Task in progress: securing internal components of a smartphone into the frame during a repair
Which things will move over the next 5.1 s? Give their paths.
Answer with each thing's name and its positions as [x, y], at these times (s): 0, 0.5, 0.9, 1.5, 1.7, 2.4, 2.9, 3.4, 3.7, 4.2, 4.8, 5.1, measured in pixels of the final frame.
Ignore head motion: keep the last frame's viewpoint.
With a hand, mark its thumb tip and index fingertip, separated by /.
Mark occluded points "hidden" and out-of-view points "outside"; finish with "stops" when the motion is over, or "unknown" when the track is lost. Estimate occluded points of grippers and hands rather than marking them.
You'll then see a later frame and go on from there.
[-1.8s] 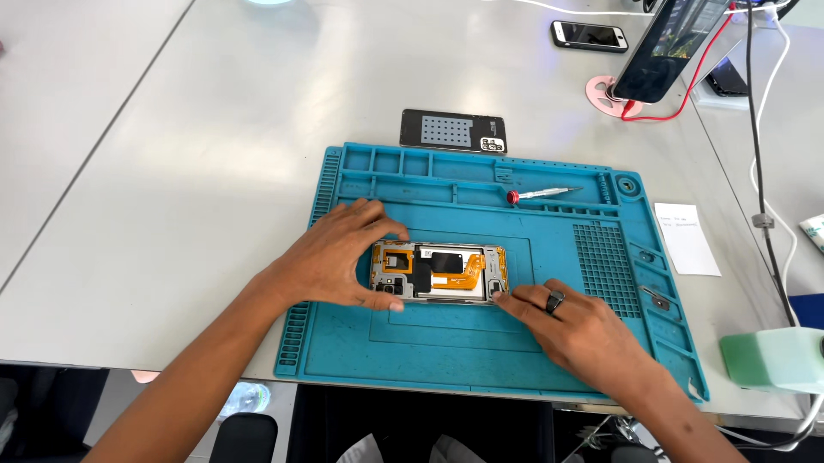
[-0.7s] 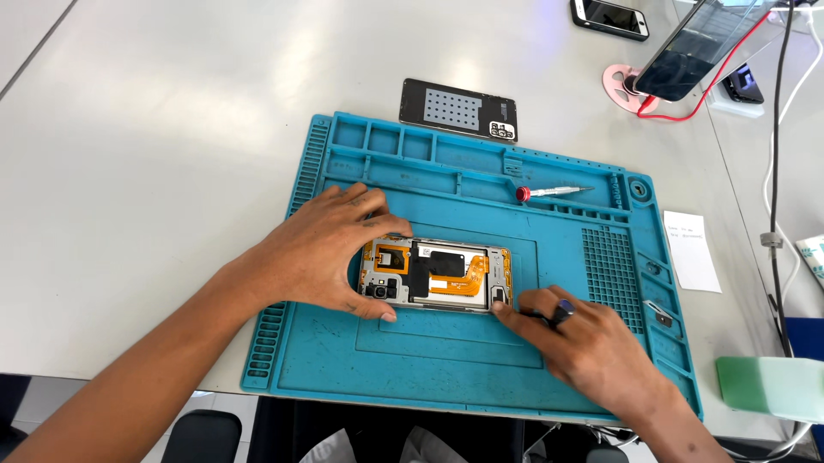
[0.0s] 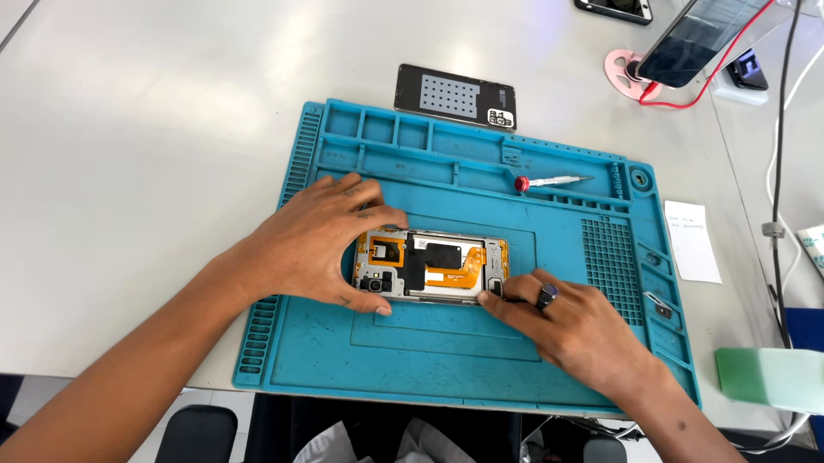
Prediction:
thin black pry tool: [514, 300] [513, 300] [531, 302] [516, 304] [528, 295] [521, 300] [521, 306] [559, 307] [590, 308] [573, 300] [559, 310] [564, 310]
right hand: [525, 304]/[490, 292] [526, 303]/[487, 294] [524, 307]/[489, 292] [530, 311]/[493, 295] [529, 299]/[494, 288] [521, 304]/[489, 291] [520, 312]/[497, 293] [507, 312]/[484, 294] [499, 308]/[476, 293] [482, 307]/[462, 296] [470, 307]/[445, 295] [498, 306]/[452, 291]

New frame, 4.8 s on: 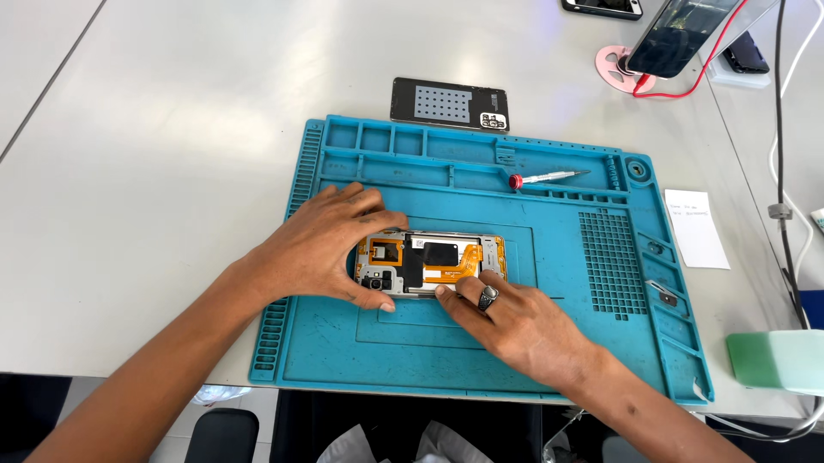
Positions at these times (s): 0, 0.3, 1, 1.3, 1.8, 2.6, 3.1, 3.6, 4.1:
thin black pry tool: [556, 298] [562, 298] [546, 298] [539, 298] [526, 298] [541, 299] [551, 300] [545, 300] [481, 302]
thin black adhesive strip: hidden hidden [445, 292] [446, 290] [447, 284] [438, 269] [429, 270] [426, 268] [432, 270]
right hand: [471, 300]/[446, 289] [499, 299]/[453, 286] [489, 299]/[463, 282] [489, 294]/[466, 280] [489, 285]/[473, 270] [485, 302]/[453, 293] [464, 306]/[438, 293] [456, 306]/[437, 293] [466, 304]/[452, 293]

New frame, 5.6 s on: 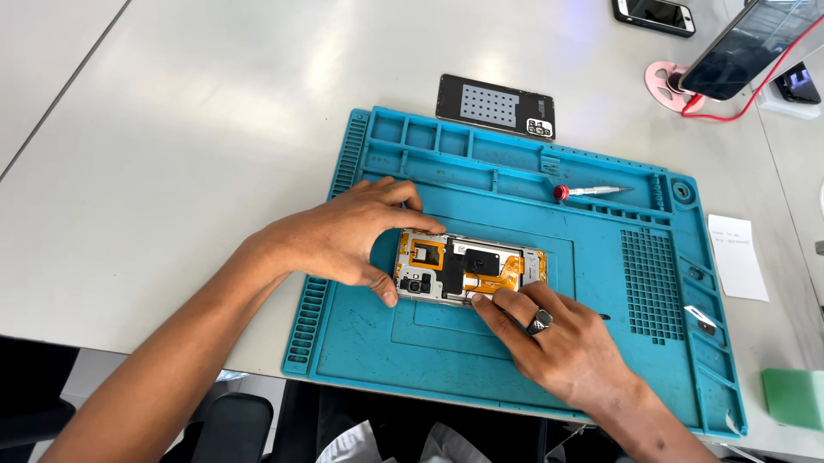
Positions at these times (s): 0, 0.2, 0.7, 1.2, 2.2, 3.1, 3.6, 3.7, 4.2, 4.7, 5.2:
thin black pry tool: [604, 316] [589, 318] [578, 311] [540, 304] hidden hidden [550, 310] stops
thin black adhesive strip: [476, 277] [470, 276] [460, 271] [450, 266] hidden [460, 272] [441, 280] [441, 280] [454, 271] [453, 272] [442, 280]
left hand: [399, 314]/[443, 235] [398, 315]/[443, 235] [400, 310]/[443, 232] [391, 290]/[442, 232] stops
right hand: [513, 305]/[483, 297] [491, 313]/[469, 297] [490, 309]/[460, 294] [452, 308]/[425, 291] [453, 305]/[425, 290] [495, 309]/[454, 290] [463, 308]/[431, 293] [462, 308]/[432, 293] [450, 313]/[426, 295] stops

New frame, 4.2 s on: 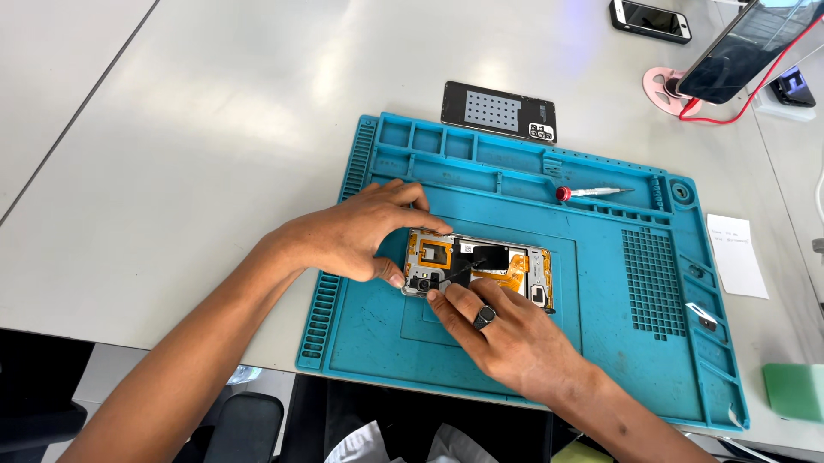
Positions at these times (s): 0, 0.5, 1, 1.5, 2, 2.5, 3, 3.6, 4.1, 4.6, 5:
thin black pry tool: [550, 311] [552, 310] [555, 309] [560, 322] [565, 334] [571, 347] hidden hidden [561, 309] stops
thin black adhesive strip: [462, 270] [462, 271] [451, 279] [460, 270] [464, 271] [502, 290] [538, 362] hidden hidden hidden hidden
left hand: [399, 288]/[450, 234] [398, 289]/[449, 235] [398, 288]/[449, 234] [399, 287]/[450, 235] [399, 289]/[450, 237] [398, 287]/[451, 229] [420, 298]/[460, 237] [432, 298]/[461, 239] [436, 297]/[461, 238] [426, 306]/[460, 238] [425, 305]/[461, 236]
right hand: [459, 311]/[436, 293] [461, 312]/[443, 290] [461, 307]/[439, 293] [458, 311]/[436, 294] [457, 310]/[434, 295] [536, 339]/[537, 320] [588, 392]/[577, 379] [606, 348]/[553, 286] [591, 316]/[575, 302] [608, 312]/[573, 300] [613, 314]/[573, 303]

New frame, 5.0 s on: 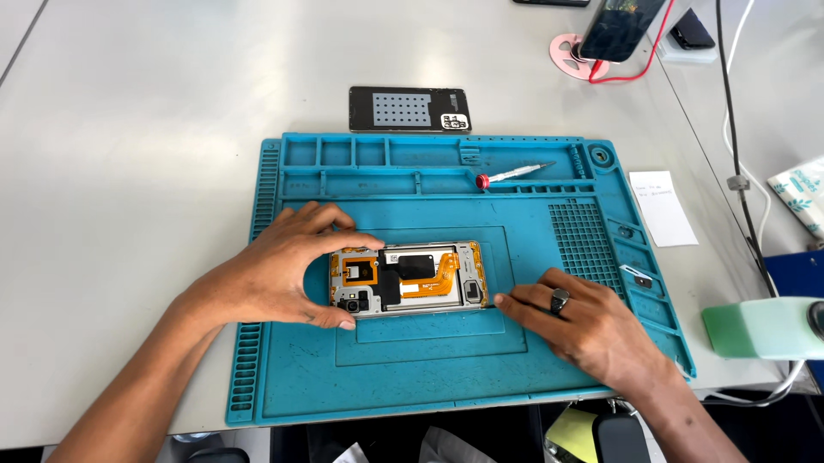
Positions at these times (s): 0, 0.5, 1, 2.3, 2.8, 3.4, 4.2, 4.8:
opened smartphone with orange flex cables: [408, 279] [406, 282] [406, 282] [395, 300] stops
thin black pry tool: [491, 305] [519, 302] [515, 303] [451, 358] [488, 362] [483, 363] [476, 364] [460, 369]
left hand: [354, 330]/[382, 249] [351, 333]/[379, 252] [338, 328]/[378, 243] [362, 271]/[368, 212] [364, 379]/[394, 241] [367, 378]/[415, 298] stops
right hand: [541, 300]/[500, 297] [541, 302]/[483, 296] [481, 306]/[473, 295] [457, 370]/[429, 341] [514, 356]/[460, 361] [473, 382]/[446, 362] [482, 376]/[447, 361] [467, 387]/[436, 366]

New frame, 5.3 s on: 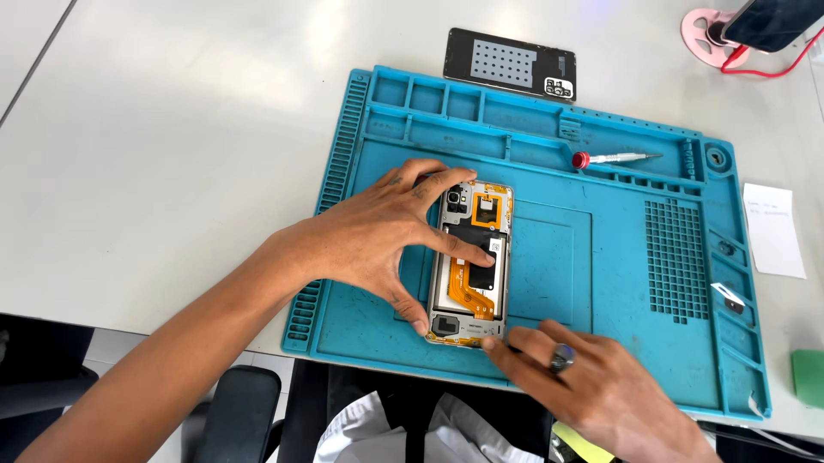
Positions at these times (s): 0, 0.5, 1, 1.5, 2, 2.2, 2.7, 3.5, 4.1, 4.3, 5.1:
thin black pry tool: [514, 349] [523, 338] [532, 338] [521, 337] [556, 338] [545, 343] [547, 344] [555, 345] hidden hidden hidden
right hand: [517, 370]/[489, 338] [556, 356]/[498, 333] [551, 341]/[502, 336] [531, 344]/[497, 337] [538, 348]/[508, 330] [562, 343]/[508, 336] [551, 345]/[507, 333] [552, 345]/[521, 326] [527, 361]/[502, 337] [527, 357]/[495, 337] [514, 356]/[484, 334]

